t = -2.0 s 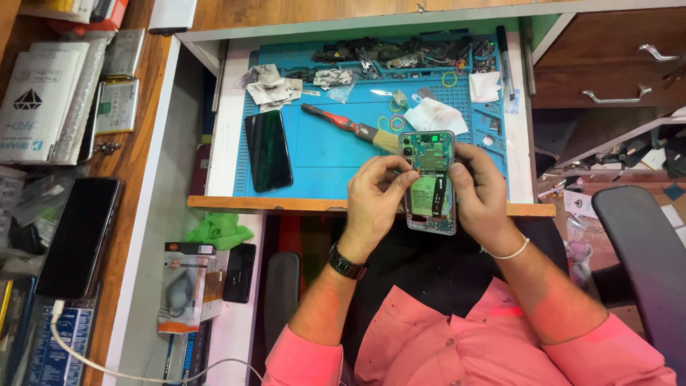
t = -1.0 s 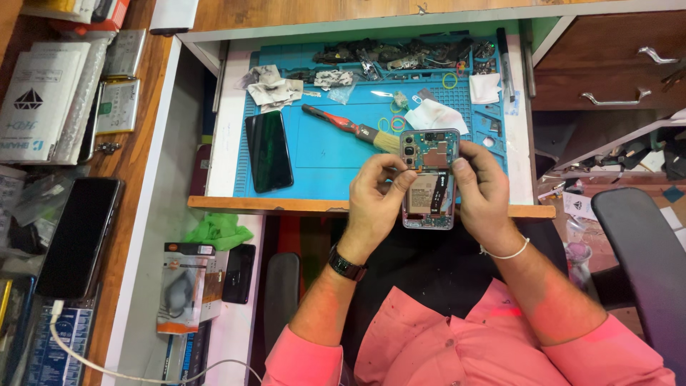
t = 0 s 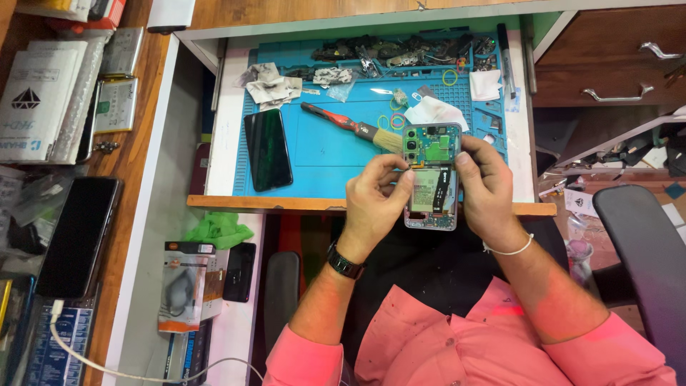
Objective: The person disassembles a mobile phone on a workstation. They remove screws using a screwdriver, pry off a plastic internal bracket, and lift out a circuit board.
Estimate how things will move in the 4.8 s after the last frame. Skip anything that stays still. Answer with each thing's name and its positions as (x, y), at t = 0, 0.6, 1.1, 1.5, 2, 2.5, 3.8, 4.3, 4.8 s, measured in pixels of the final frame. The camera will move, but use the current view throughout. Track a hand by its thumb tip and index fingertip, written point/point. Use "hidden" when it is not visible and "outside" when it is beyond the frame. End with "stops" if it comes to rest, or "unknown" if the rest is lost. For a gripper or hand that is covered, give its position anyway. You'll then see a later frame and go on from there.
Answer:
left hand: (411, 173)/(405, 161) (412, 171)/(408, 164) (413, 175)/(404, 165) (413, 177)/(403, 167) (409, 174)/(389, 145) (404, 168)/(400, 146) (404, 169)/(382, 141) (408, 173)/(401, 167) (401, 169)/(398, 163)
right hand: (461, 157)/(456, 142) (462, 157)/(454, 141) (460, 156)/(453, 141) (458, 157)/(451, 141) (454, 161)/(447, 145) (450, 163)/(444, 145) (445, 158)/(436, 144) stops

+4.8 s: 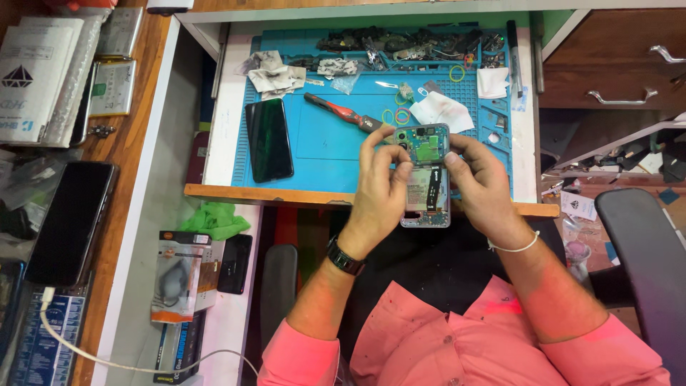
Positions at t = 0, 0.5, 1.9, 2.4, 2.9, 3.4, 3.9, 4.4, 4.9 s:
left hand: (406, 164)/(404, 158) (407, 165)/(391, 147) (401, 166)/(400, 160) (405, 167)/(404, 155) (403, 165)/(403, 157) (405, 163)/(403, 141) (410, 167)/(411, 151) stops

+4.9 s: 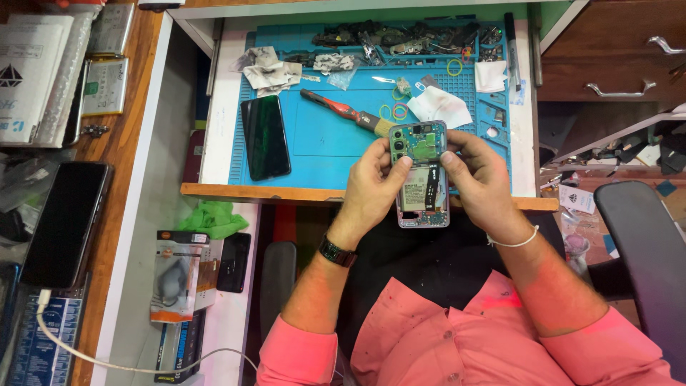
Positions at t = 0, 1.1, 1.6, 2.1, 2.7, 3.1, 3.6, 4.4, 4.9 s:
opened smartphone with exposed internals: (420, 175) (416, 177) (412, 172) (415, 173) (416, 175) (414, 176) (419, 179) (387, 169) (368, 161)
left hand: (408, 159)/(408, 142) (410, 162)/(406, 142) (411, 165)/(399, 128) (414, 167)/(396, 127) (416, 171)/(399, 128) (416, 169)/(399, 129) (419, 177)/(409, 135) (382, 153)/(381, 128) (368, 144)/(359, 123)
right hand: (445, 156)/(439, 138) (443, 156)/(436, 136) (442, 164)/(441, 149) (436, 164)/(439, 151) (436, 165)/(443, 151) (430, 166)/(428, 157) (435, 172)/(437, 161) (497, 134)/(504, 123) (443, 183)/(447, 163)

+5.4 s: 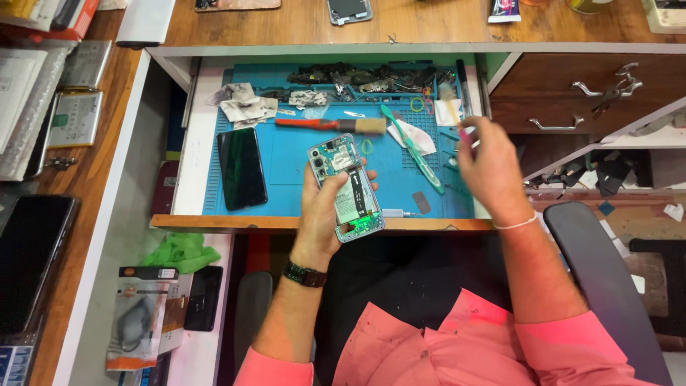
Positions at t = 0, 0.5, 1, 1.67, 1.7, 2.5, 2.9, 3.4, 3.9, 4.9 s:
opened smartphone with exposed internals: (346, 188) (348, 188) (349, 189) (348, 190) (348, 190) (347, 192) (348, 193) (354, 195) (356, 196) (362, 199)
pink and yellow toothbrush: (461, 131) (482, 128) stops
green toothbrush: (414, 150) (411, 147) (478, 124) hidden hidden hidden (475, 121) stops
white tissue: (413, 137) (413, 137) (413, 137) (416, 120) (416, 117) (410, 103) stops
small scalpel blade: (354, 114) (354, 114) (354, 114) (354, 114) (354, 114) (354, 114) (354, 114) (352, 110) (361, 123) (387, 162)
left hand: (344, 175)/(339, 152) (344, 176)/(341, 152) (346, 176)/(344, 150) (345, 177)/(345, 152) (345, 177)/(344, 152) (344, 177)/(345, 151) (346, 180)/(344, 152) (353, 186)/(350, 158) (354, 187)/(351, 156) (365, 190)/(360, 160)
right hand: (461, 141)/(464, 124) (424, 169)/(436, 158) (477, 130)/(484, 126) (432, 111)/(437, 105) (435, 104)/(440, 97) (439, 112)/(440, 101) (387, 116)/(384, 112) (360, 116)/(364, 113) (381, 111)/(388, 109) (397, 169)/(392, 162)

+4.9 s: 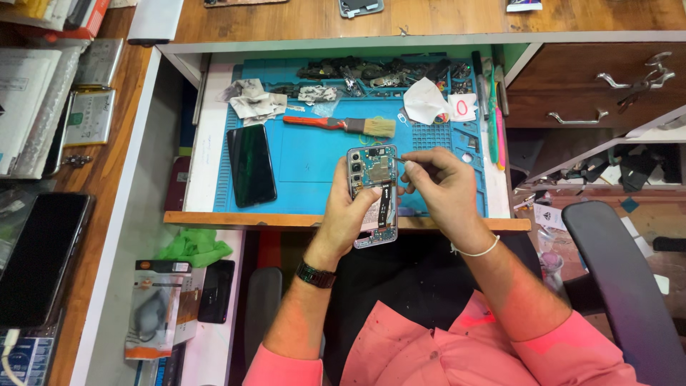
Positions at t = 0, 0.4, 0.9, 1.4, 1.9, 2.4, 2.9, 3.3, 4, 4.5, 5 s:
small scalpel blade: (399, 160) (400, 163) (402, 162) (404, 160) (407, 159) (406, 162) (406, 164) (405, 164) (402, 174) (402, 186) (400, 191)
left hand: (377, 187)/(371, 157) (379, 190)/(374, 158) (383, 189)/(374, 155) (384, 193)/(377, 160) (388, 196)/(379, 160) (362, 173)/(380, 159) (348, 166)/(394, 173) (346, 166)/(379, 150) (347, 162)/(380, 146) (349, 163)/(379, 145) (352, 168)/(381, 147)
right hand: (409, 166)/(404, 159) (405, 168)/(400, 165) (407, 169)/(402, 164) (406, 165)/(406, 160) (410, 163)/(409, 159) (413, 167)/(408, 166) (413, 168)/(408, 169) (411, 169)/(406, 168) (411, 178)/(406, 177) (409, 191)/(409, 187) (406, 195)/(408, 188)

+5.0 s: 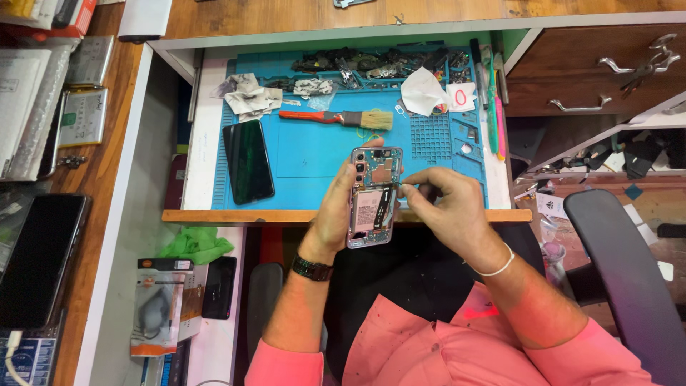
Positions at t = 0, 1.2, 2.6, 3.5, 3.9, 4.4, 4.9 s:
small scalpel blade: (399, 186) (403, 194) (400, 191) (401, 194) (402, 192) (409, 190) (416, 173)
left hand: (350, 163)/(379, 140) (392, 198)/(383, 161) (390, 194)/(378, 153) (372, 188)/(370, 153) (373, 187)/(371, 151) (372, 190)/(374, 156) (369, 174)/(394, 161)
right hand: (406, 189)/(407, 182) (412, 196)/(412, 189) (405, 197)/(410, 185) (406, 200)/(408, 193) (409, 197)/(408, 192) (417, 193)/(413, 192) (442, 174)/(432, 173)

